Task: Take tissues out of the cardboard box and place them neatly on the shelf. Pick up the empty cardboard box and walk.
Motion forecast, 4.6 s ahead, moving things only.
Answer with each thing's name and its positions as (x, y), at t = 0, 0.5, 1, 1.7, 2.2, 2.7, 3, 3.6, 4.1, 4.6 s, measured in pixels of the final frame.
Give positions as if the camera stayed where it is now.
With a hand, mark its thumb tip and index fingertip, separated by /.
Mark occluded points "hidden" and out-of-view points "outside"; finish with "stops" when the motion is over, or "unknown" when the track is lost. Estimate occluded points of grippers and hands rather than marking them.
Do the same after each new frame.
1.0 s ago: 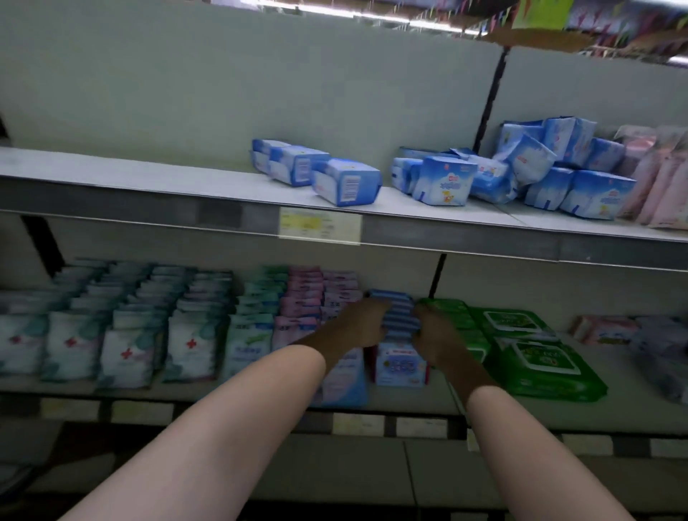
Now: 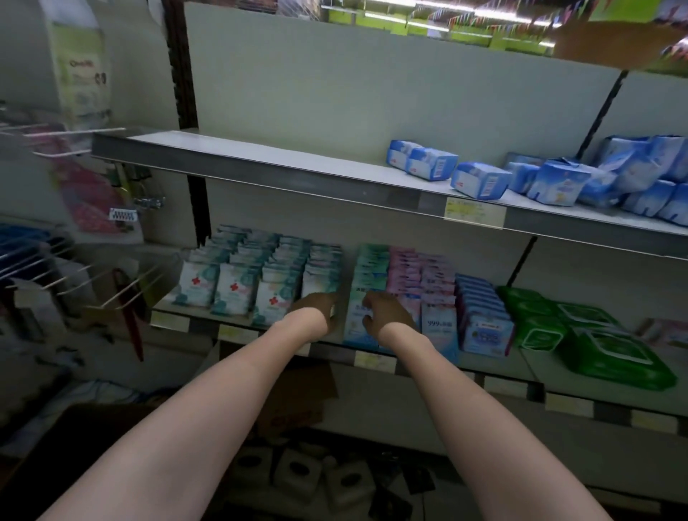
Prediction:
empty open-top cardboard box: (113, 462) (113, 462) (113, 462) (113, 462) (113, 462) (113, 462) (111, 450) (96, 458) (58, 466) outside
left hand: (335, 314)/(337, 295) (321, 337)/(319, 328) (210, 389)/(217, 378) (80, 511)/(90, 492) (105, 470)/(112, 446) (140, 428)/(163, 399) (133, 420)/(167, 396) (109, 428)/(136, 423) (63, 426)/(96, 405) outside
right hand: (366, 314)/(365, 302) (359, 341)/(361, 330) (255, 402)/(259, 389) (133, 512)/(141, 495) (141, 491)/(149, 483) (136, 475)/(140, 473) (99, 477)/(108, 485) (80, 475)/(80, 487) (59, 484)/outside outside

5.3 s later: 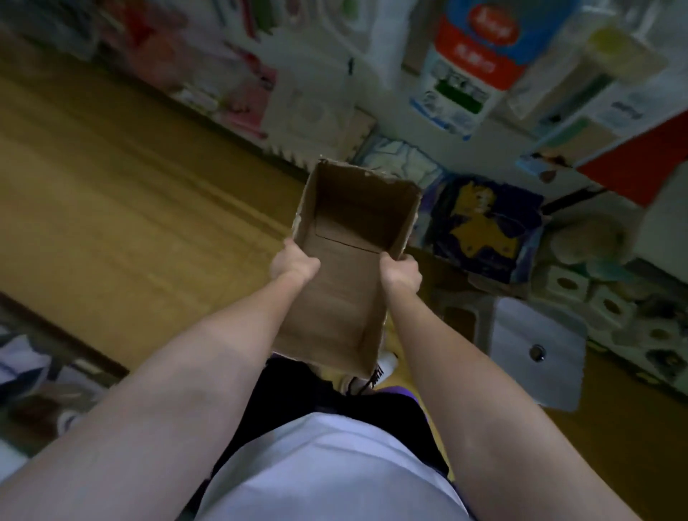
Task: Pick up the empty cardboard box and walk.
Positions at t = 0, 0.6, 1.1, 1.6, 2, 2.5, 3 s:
empty open-top cardboard box: (346, 263) (228, 205) (165, 148) (99, 115) (30, 87) outside outside
left hand: (311, 259)/(287, 241) (169, 201)/(148, 206) (93, 130)/(81, 146) (16, 100)/(15, 117) outside outside outside
right hand: (386, 252)/(403, 256) (220, 156)/(242, 155) (137, 66)/(163, 70) (34, 24)/(68, 26) outside outside outside

